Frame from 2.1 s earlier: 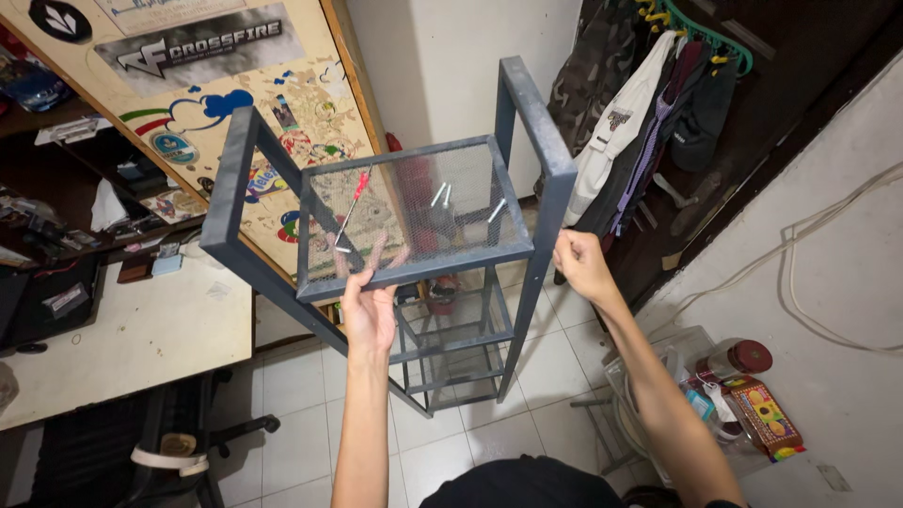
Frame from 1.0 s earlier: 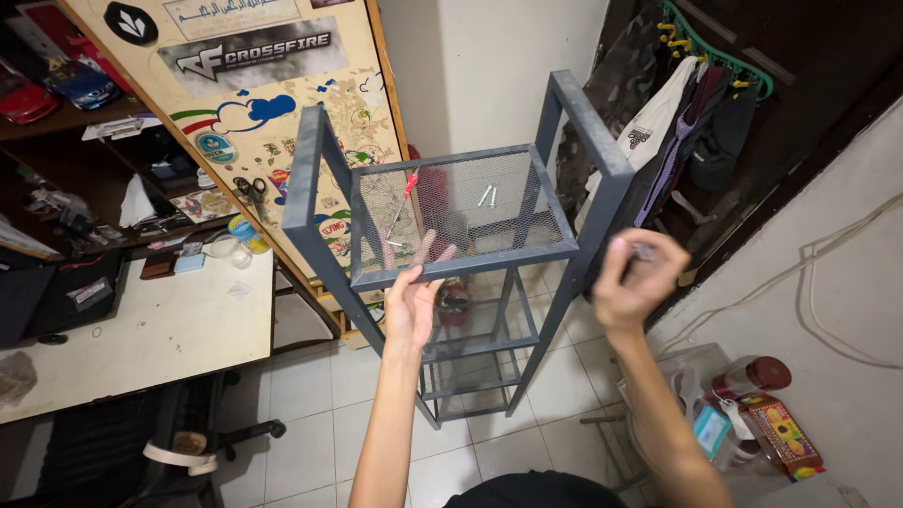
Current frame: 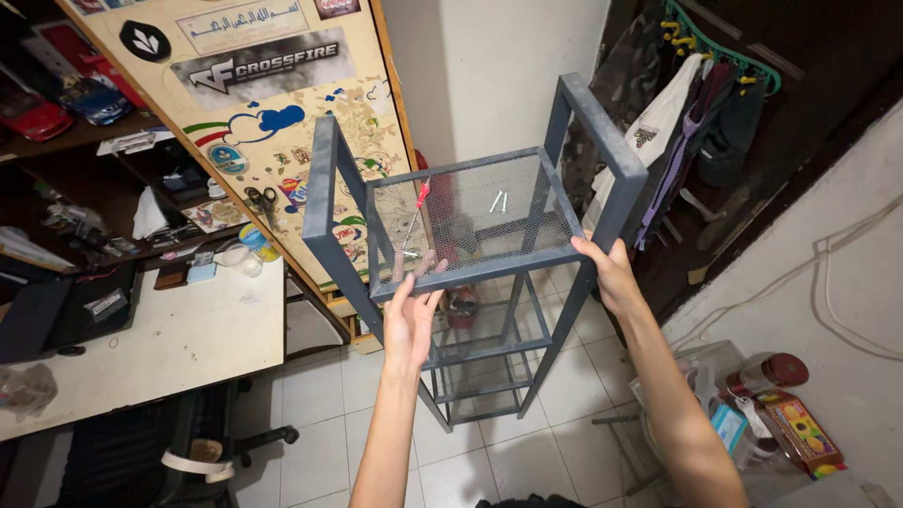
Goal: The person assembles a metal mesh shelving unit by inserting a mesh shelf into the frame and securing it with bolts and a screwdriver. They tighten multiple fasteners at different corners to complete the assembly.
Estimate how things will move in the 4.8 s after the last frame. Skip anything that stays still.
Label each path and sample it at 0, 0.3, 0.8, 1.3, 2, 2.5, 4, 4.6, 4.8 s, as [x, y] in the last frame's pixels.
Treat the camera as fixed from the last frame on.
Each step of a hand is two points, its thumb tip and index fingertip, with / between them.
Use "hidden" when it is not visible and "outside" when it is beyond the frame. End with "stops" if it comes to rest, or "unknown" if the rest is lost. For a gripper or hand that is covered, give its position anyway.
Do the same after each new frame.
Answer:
grey metal mesh shelving unit: [477, 279] [469, 279] [468, 274] [465, 272] [456, 271] [422, 260] [381, 230] [422, 272] [429, 265]
left hand: [409, 276]/[411, 254] [402, 282]/[399, 256] [415, 305]/[434, 298] [350, 257]/[376, 262] [372, 257]/[375, 242] [370, 250]/[382, 232] [381, 167]/[388, 182] [378, 222]/[385, 235] [369, 241]/[373, 254]
right hand: [577, 237]/[576, 235] [544, 296]/[548, 288] [473, 250]/[466, 246] [473, 250]/[475, 252] [490, 250]/[469, 242] [422, 270]/[412, 277] [393, 294]/[379, 294] [528, 397]/[522, 376] [558, 412]/[552, 398]

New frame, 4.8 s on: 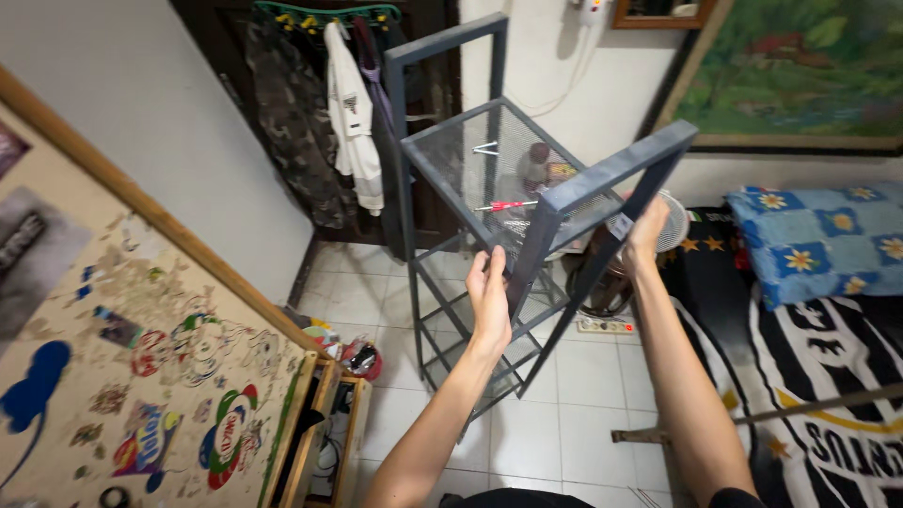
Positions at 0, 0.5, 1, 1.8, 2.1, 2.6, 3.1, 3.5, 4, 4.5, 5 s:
grey metal mesh shelving unit: [501, 240] [505, 242] [476, 236] [460, 225] stops
silver bolt: hidden [619, 290] [535, 303] [499, 282] [501, 284] [501, 283] [506, 282] [510, 283] stops
left hand: [497, 249]/[506, 255] [499, 260]/[506, 248] [498, 268]/[508, 265] [496, 265]/[503, 265] [499, 265]/[502, 271] [498, 267]/[501, 273] [498, 267]/[501, 272] [496, 270]/[501, 270] [495, 268]/[500, 271] [495, 265]/[500, 267] [495, 266]/[496, 275]
right hand: [653, 190]/[636, 195] [620, 287]/[623, 280] [538, 312]/[542, 299] [512, 296]/[515, 286] [518, 295]/[520, 286] [518, 291]/[522, 286] [523, 290]/[523, 286] [523, 287]/[520, 304] [530, 285]/[524, 302] [520, 291]/[523, 292] [522, 290]/[521, 302]

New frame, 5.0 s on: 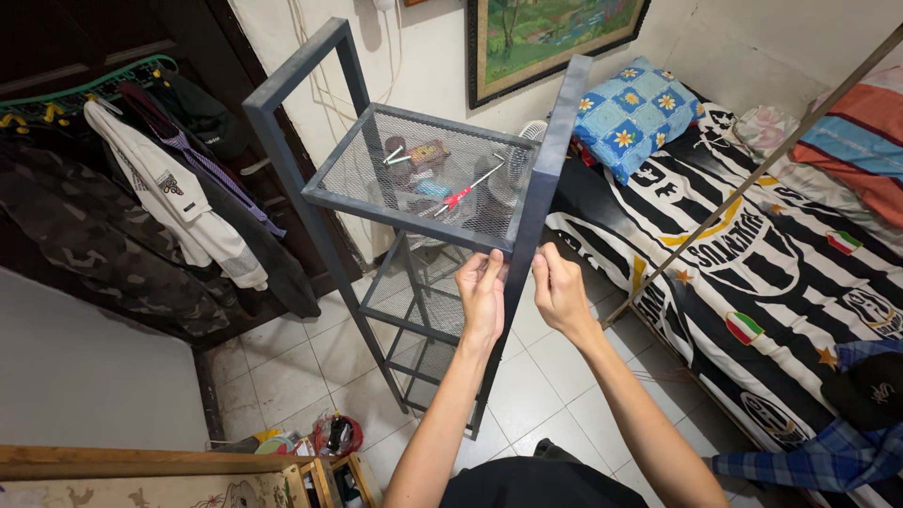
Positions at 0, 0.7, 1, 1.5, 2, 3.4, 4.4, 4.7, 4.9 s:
red-handled screwdriver: [468, 189] [468, 189] [468, 189] [472, 181] [437, 310] [393, 322] [560, 258] [524, 225] [521, 213]
silver bolt: [394, 154] [394, 154] [394, 154] [394, 154] [394, 154] hidden [626, 206] [626, 179] [621, 169]
left hand: [497, 251]/[503, 259] [500, 257]/[506, 255] [499, 257]/[505, 258] [446, 298]/[456, 283] [419, 318]/[412, 288] [413, 341]/[423, 338] [586, 275]/[557, 252] [573, 213]/[552, 202] [567, 186]/[533, 183]
right hand: [537, 257]/[539, 268] [543, 254]/[537, 264] [541, 252]/[540, 266] [447, 207]/[444, 200] [474, 317]/[461, 310] [388, 176]/[379, 162] [640, 210]/[643, 204] [636, 181]/[637, 176] [632, 174]/[631, 167]

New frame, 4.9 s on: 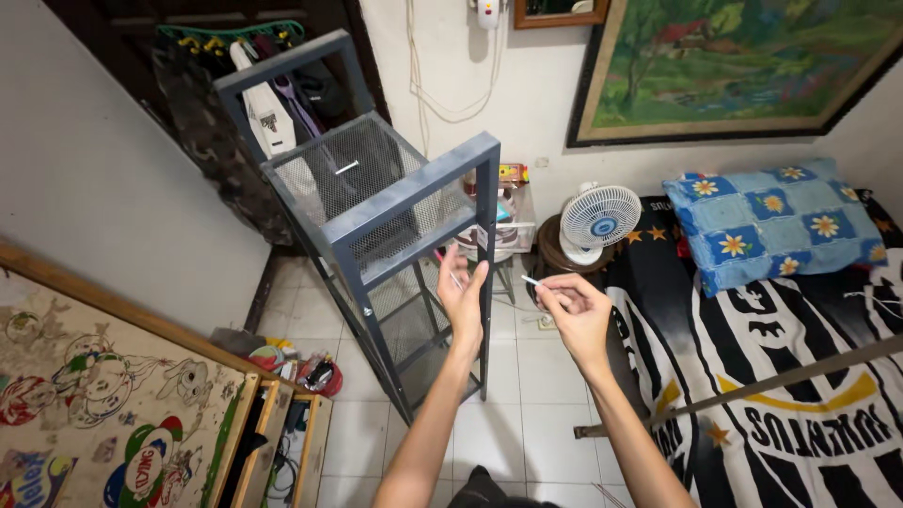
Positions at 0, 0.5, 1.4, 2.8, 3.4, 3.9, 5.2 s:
red-handled screwdriver: [450, 271] [457, 233] [451, 226] stops
silver bolt: [531, 279] [506, 237] [491, 226] stops
left hand: [487, 268]/[460, 248] [497, 242]/[479, 226] [489, 238]/[472, 216] [491, 238]/[478, 213] stops
right hand: [541, 291]/[545, 283] [519, 251]/[520, 240] [498, 225]/[497, 217] [496, 223]/[499, 219] stops

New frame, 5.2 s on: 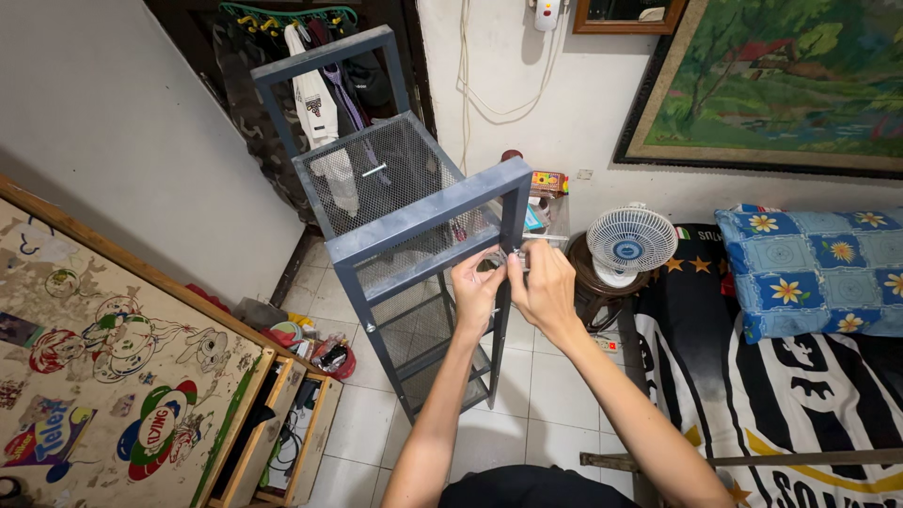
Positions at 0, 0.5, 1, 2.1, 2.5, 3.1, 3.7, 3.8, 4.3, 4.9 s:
grey metal mesh shelving unit: [409, 254] [411, 252] [410, 253] [408, 260] [409, 262] [433, 283] [456, 300] [456, 300] [461, 273] [449, 275]
red-handled screwdriver: [466, 244] [467, 244] [466, 245] [315, 361] [360, 326] [486, 327] [298, 349] [322, 331] [384, 338] [395, 363]
silver bolt: [374, 169] [374, 169] [374, 169] [374, 169] [374, 169] [374, 169] [374, 169] [374, 169] [374, 169] [392, 190]
left hand: [509, 261]/[504, 240] [510, 263]/[506, 240] [511, 264]/[506, 243] [335, 367]/[347, 354] [375, 330]/[397, 325] [499, 339]/[505, 318] [319, 353]/[315, 330] [338, 336]/[340, 315] [394, 354]/[401, 343] [418, 367]/[426, 353]
right hand: [513, 257]/[524, 255] [514, 253]/[525, 259] [517, 247]/[524, 257] [497, 288]/[505, 270] [501, 285]/[509, 260] [521, 210]/[530, 202] [564, 337]/[581, 304] [542, 351]/[578, 313] [566, 263]/[587, 234] [507, 194]/[511, 180]

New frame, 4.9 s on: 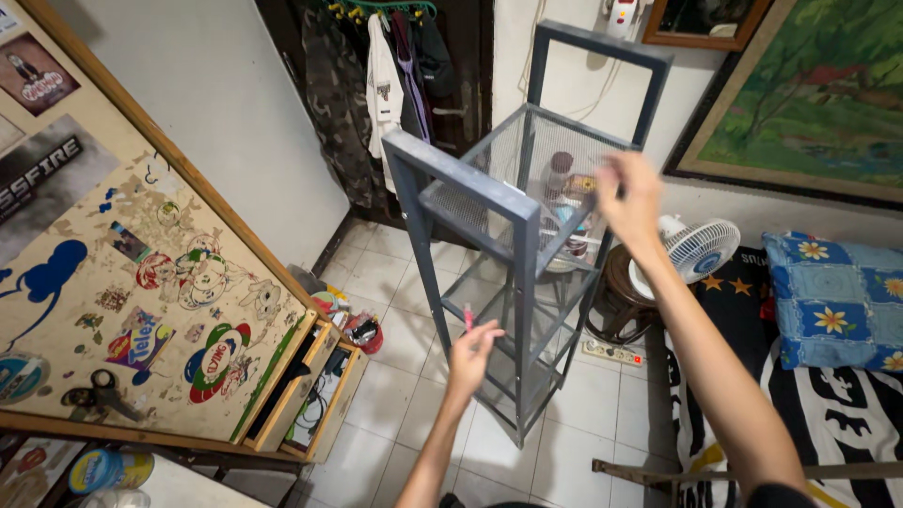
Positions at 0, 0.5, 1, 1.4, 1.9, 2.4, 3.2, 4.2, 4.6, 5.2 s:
grey metal mesh shelving unit: [515, 254] [515, 254] [515, 254] [515, 254] [489, 254] [496, 259] stops
red-handled screwdriver: [468, 325] [455, 344] [465, 324] [484, 271] [481, 265] [478, 260] stops
silver bolt: [483, 170] [492, 184] [588, 244] [568, 313] [485, 314] [480, 303] [488, 301] stops
left hand: [491, 330]/[497, 319] [479, 343]/[482, 333] [483, 327]/[488, 311] [497, 292]/[503, 263] [483, 302]/[497, 273] stops
right hand: [604, 175]/[608, 164] [505, 195]/[501, 182] [605, 254]/[609, 247] [584, 328]/[587, 315] [463, 326]/[469, 321] [453, 307]/[456, 303] [469, 298]/[470, 295] [478, 287]/[473, 303] [473, 287]/[473, 303] [469, 291]/[472, 304]

